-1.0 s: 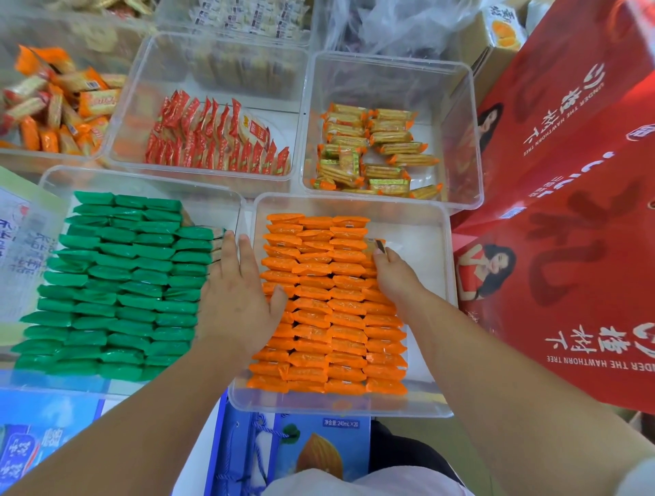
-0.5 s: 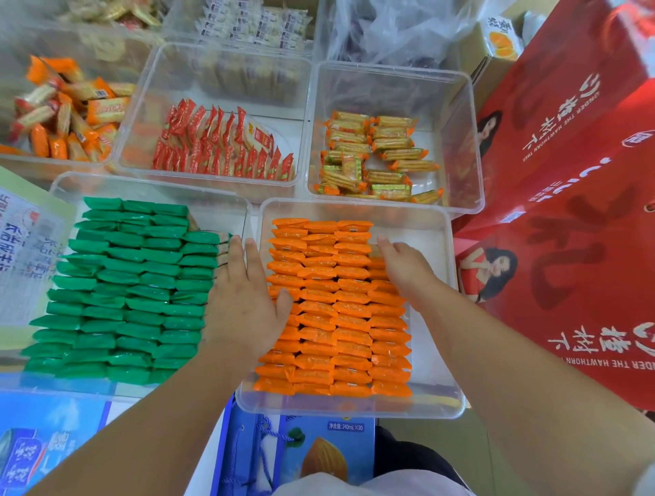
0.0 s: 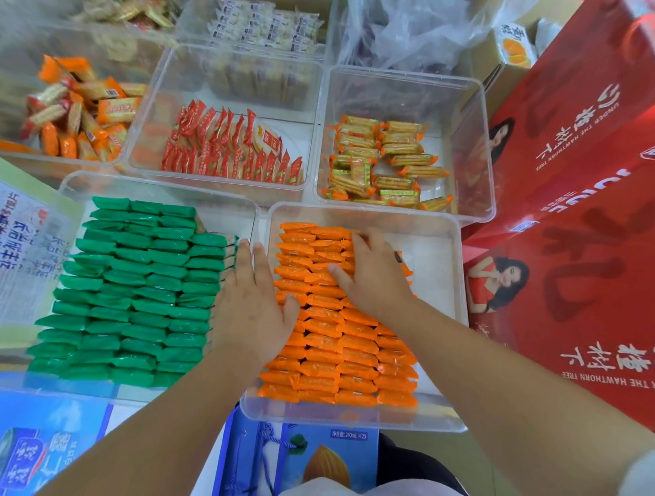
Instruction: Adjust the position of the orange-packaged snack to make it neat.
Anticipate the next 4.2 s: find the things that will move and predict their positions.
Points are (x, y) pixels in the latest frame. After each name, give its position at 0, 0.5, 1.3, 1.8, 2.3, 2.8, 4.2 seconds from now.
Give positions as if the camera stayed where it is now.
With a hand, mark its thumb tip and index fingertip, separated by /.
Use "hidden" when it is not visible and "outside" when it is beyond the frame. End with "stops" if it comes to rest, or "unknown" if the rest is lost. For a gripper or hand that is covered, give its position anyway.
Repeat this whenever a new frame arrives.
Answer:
right hand: (330, 263)/(352, 235) (305, 262)/(325, 229) (349, 254)/(344, 239) (382, 264)/(386, 251) (404, 253)/(417, 237) (404, 307)/(393, 296) (401, 302)/(372, 319)

